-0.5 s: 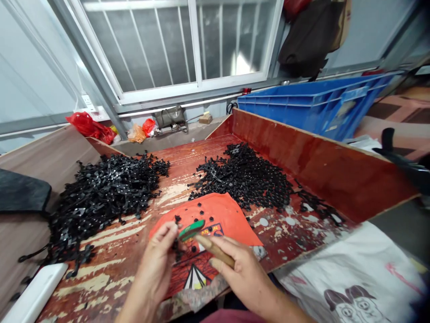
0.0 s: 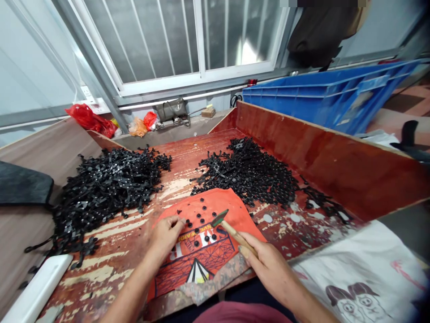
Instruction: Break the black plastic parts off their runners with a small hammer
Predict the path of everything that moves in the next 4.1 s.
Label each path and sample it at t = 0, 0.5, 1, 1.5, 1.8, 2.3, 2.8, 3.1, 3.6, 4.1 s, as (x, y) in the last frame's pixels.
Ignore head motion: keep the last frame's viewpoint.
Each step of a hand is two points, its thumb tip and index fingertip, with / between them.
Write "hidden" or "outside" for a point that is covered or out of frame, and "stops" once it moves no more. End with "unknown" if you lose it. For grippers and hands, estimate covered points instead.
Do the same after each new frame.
small hammer with wooden handle: (232, 232) (219, 225) (207, 213) (210, 208) (209, 211) (209, 218) (208, 216) (206, 218) (206, 226) (204, 226)
right hand: (241, 246)/(232, 234) (231, 235)/(214, 217) (216, 229)/(205, 209) (221, 219)/(209, 198) (220, 222)/(207, 202) (219, 229)/(205, 211) (218, 226)/(206, 207) (217, 228)/(204, 209) (215, 233)/(204, 217) (216, 229)/(205, 210)

